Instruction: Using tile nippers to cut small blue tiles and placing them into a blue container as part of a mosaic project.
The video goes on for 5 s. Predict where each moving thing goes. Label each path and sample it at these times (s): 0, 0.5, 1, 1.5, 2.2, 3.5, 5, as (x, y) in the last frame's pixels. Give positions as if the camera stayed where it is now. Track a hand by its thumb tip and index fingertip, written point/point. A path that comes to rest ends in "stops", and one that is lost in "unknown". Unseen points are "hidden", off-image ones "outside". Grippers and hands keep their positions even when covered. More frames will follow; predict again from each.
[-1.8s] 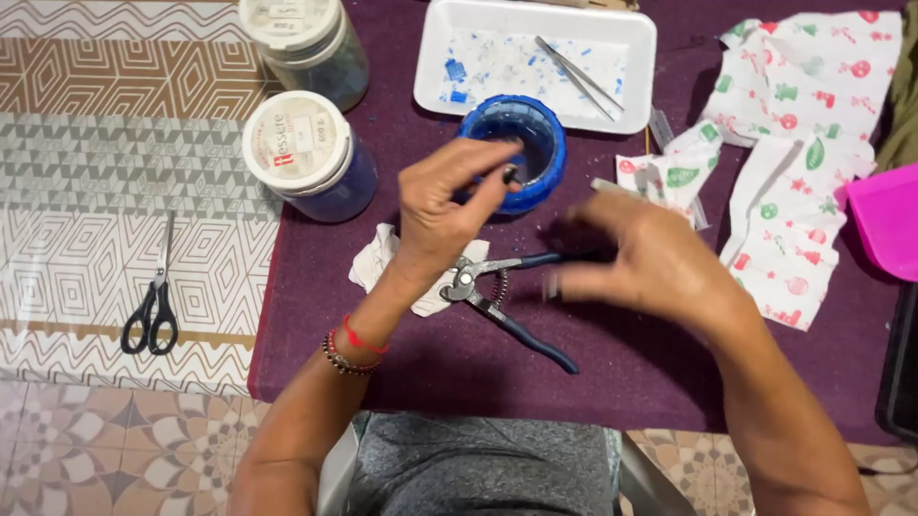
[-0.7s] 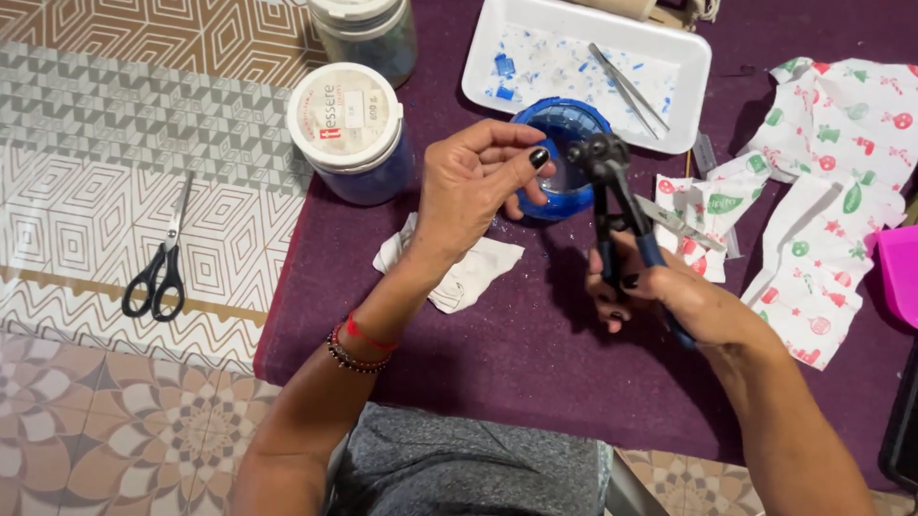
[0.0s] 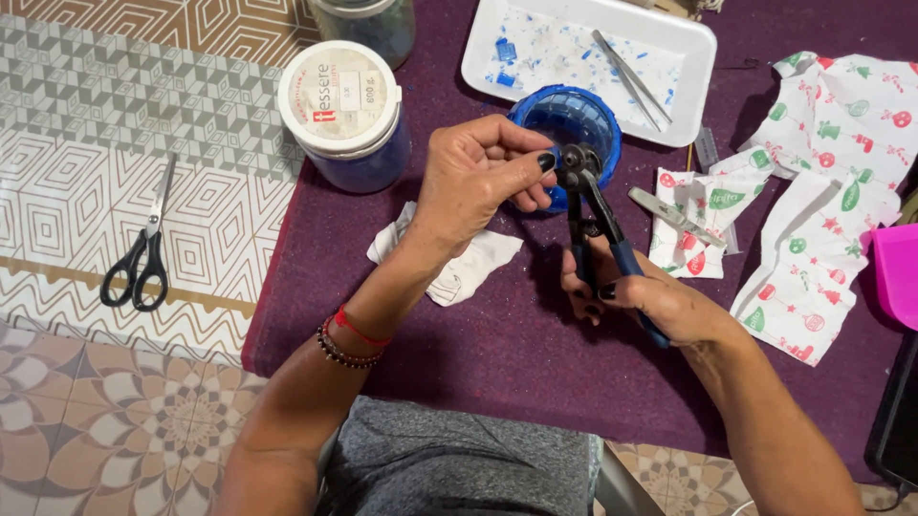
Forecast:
right hand: (599, 301)/(566, 285) (596, 299)/(571, 289) (593, 309)/(599, 308) (591, 310)/(601, 307) (590, 308)/(594, 306) (589, 303)/(574, 291) (587, 310)/(576, 302)

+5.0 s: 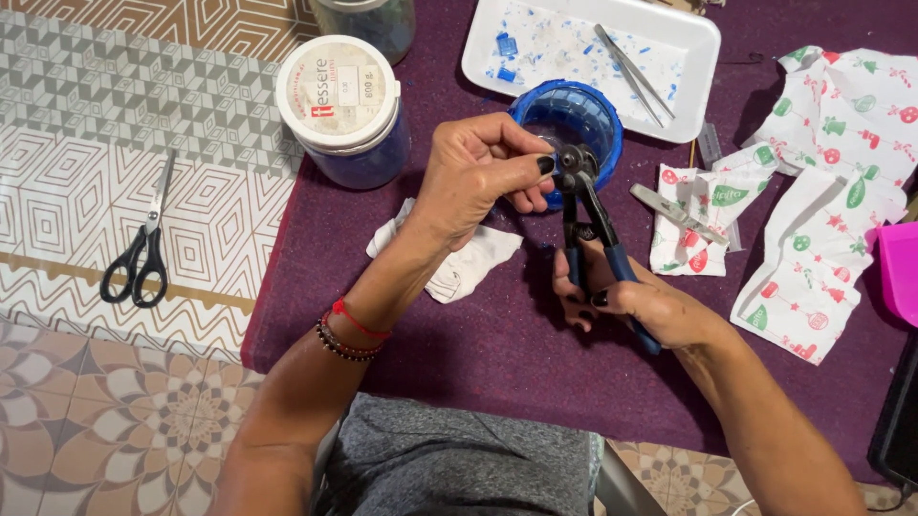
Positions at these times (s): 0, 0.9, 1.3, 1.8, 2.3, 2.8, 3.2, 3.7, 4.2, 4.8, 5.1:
right hand: (589, 308)/(577, 299) (587, 305)/(556, 289) (594, 309)/(559, 291) (585, 305)/(564, 299) (585, 306)/(560, 293) (585, 306)/(566, 301) (593, 316)/(564, 299) (590, 311)/(586, 304) (589, 309)/(583, 305) (594, 306)/(586, 299) (604, 303)/(574, 285)

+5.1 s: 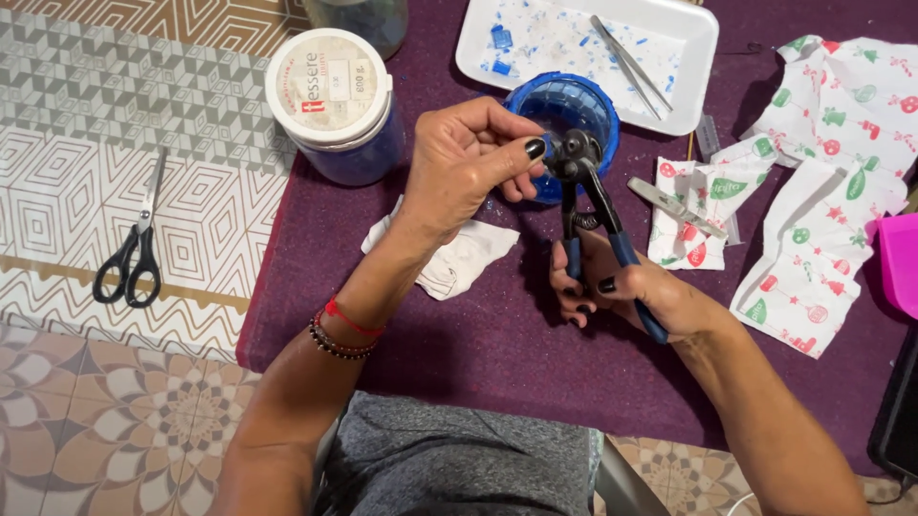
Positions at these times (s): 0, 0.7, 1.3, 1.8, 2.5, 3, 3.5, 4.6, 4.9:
right hand: (599, 299)/(570, 281) (589, 302)/(575, 292) (585, 300)/(584, 298) (587, 296)/(572, 287) (594, 309)/(552, 278) (579, 300)/(570, 297) (585, 304)/(574, 295) (578, 305)/(588, 301) (581, 303)/(590, 300)

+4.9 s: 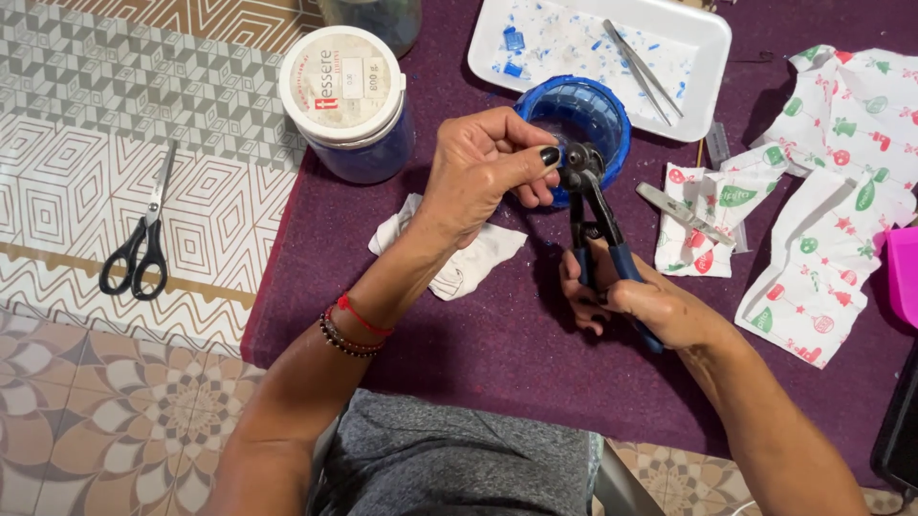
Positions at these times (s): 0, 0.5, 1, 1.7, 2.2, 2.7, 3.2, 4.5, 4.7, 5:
blue-handled tile nippers: (594, 226) (594, 227) (594, 222) (603, 223) (599, 225) (593, 261) (561, 262) stops
blue mosaic glass bowl: (572, 139) (572, 139) (572, 139) (572, 139) (572, 139) (572, 139) (572, 139) (568, 141) (572, 142) (582, 160)
small blue glass tile: (562, 152) (561, 151) (565, 152) (570, 150) (570, 155) (541, 108) (592, 165) (681, 186) (679, 171) (669, 187)
left hand: (557, 155)/(556, 143) (556, 154)/(555, 143) (558, 154)/(558, 140) (568, 157)/(559, 142) (563, 160)/(557, 153) (531, 111)/(546, 92) (576, 168)/(589, 149) (580, 216)/(578, 182) (586, 196)/(588, 175) (599, 162)/(600, 144)
right hand: (590, 307)/(599, 305) (591, 308)/(600, 302) (594, 300)/(574, 286) (620, 305)/(572, 270) (611, 304)/(573, 275) (621, 318)/(629, 265) (564, 288)/(597, 237) (671, 202)/(686, 207) (679, 174)/(682, 185) (665, 189)/(682, 209)

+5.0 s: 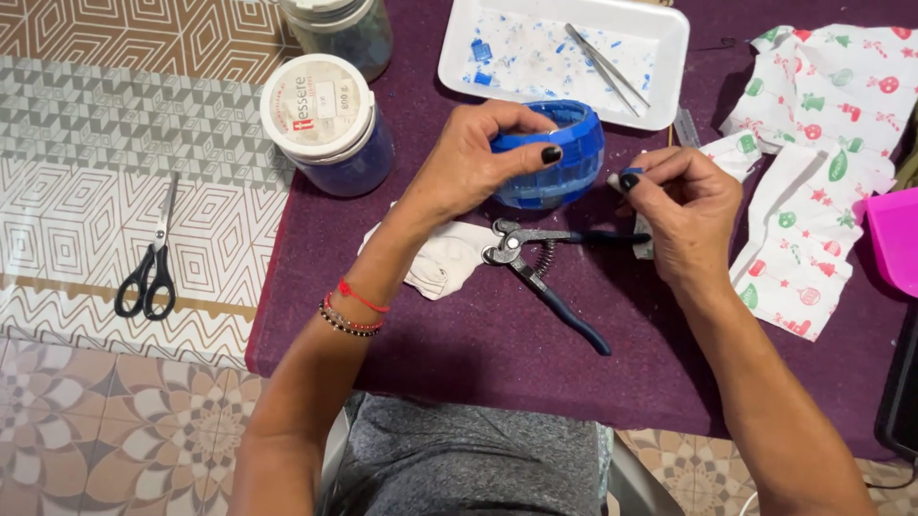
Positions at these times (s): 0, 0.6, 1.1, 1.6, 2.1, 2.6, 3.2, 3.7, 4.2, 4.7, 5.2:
blue mosaic glass bowl: (546, 155) (547, 146) (554, 137) stops
small blue glass tile: (630, 172) (601, 172) (605, 144) (609, 148) (601, 154) (563, 168) (565, 167) (564, 167) (572, 175) (568, 172) (561, 172)
left hand: (556, 154)/(558, 138) (562, 105)/(577, 100) (579, 182)/(551, 73) (565, 207)/(561, 94) (561, 198)/(558, 91) (555, 197)/(556, 86) (558, 196)/(555, 88) (560, 194)/(556, 89) (555, 196)/(555, 90) stops
right hand: (626, 175)/(644, 192) (611, 172)/(605, 163) (609, 145)/(610, 127) (617, 151)/(617, 136) (605, 162)/(616, 136) (593, 174)/(568, 158) (580, 169)/(574, 153) (575, 171)/(574, 157) (584, 173)/(579, 182) (576, 174)/(580, 168) (572, 184)/(570, 170)

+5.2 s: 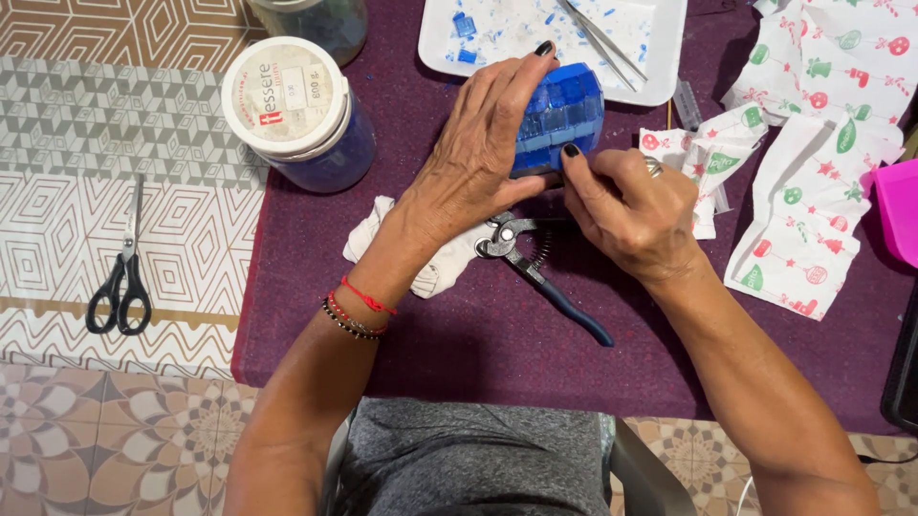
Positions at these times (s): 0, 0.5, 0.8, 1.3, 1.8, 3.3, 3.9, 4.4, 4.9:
small blue glass tile: (558, 158) (629, 144) (606, 142) (557, 154) (557, 152) (561, 158) (561, 153) stops
left hand: (547, 180)/(544, 64) (562, 182)/(546, 65) (554, 180)/(543, 63) (555, 176)/(545, 64) (563, 175)/(545, 63) (529, 183)/(541, 65) (559, 177)/(543, 58) (556, 171)/(537, 53) (548, 174)/(536, 53)
right hand: (570, 170)/(568, 155) (644, 157)/(643, 109) (602, 154)/(604, 144) (570, 168)/(560, 169) (575, 164)/(576, 141) (562, 193)/(546, 175) (575, 151)/(609, 132) (579, 157)/(657, 132) (548, 159)/(613, 127)

